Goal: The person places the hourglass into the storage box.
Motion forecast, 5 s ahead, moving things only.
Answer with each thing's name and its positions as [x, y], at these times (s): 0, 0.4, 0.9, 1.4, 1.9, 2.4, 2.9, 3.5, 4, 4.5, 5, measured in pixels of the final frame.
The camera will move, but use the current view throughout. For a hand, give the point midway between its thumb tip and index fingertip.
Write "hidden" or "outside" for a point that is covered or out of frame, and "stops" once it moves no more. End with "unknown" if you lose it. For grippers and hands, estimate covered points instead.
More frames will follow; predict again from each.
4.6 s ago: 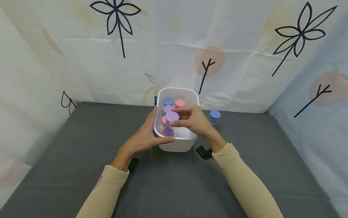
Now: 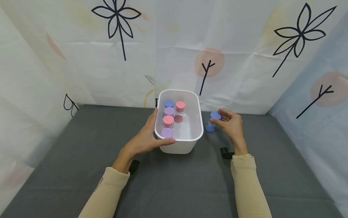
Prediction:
blue hourglass: [213, 122] [213, 122] [213, 122] [212, 122] [213, 122] [212, 122] [212, 122] [221, 110] [197, 111] [184, 114] [181, 118]
right hand: [215, 115] [216, 114] [215, 115] [215, 115] [215, 116] [215, 116] [214, 116] [226, 104] [200, 104] [181, 108] [179, 113]

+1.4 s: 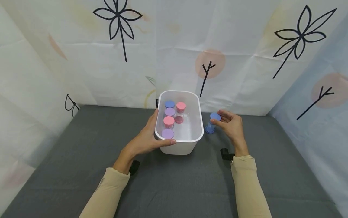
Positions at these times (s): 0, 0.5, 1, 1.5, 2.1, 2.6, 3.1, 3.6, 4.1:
blue hourglass: [213, 123] [213, 123] [213, 123] [212, 123] [222, 111] [197, 112] [185, 115] [182, 119] [179, 123]
right hand: [215, 116] [215, 117] [215, 117] [214, 117] [226, 105] [201, 105] [182, 109] [179, 114] [177, 118]

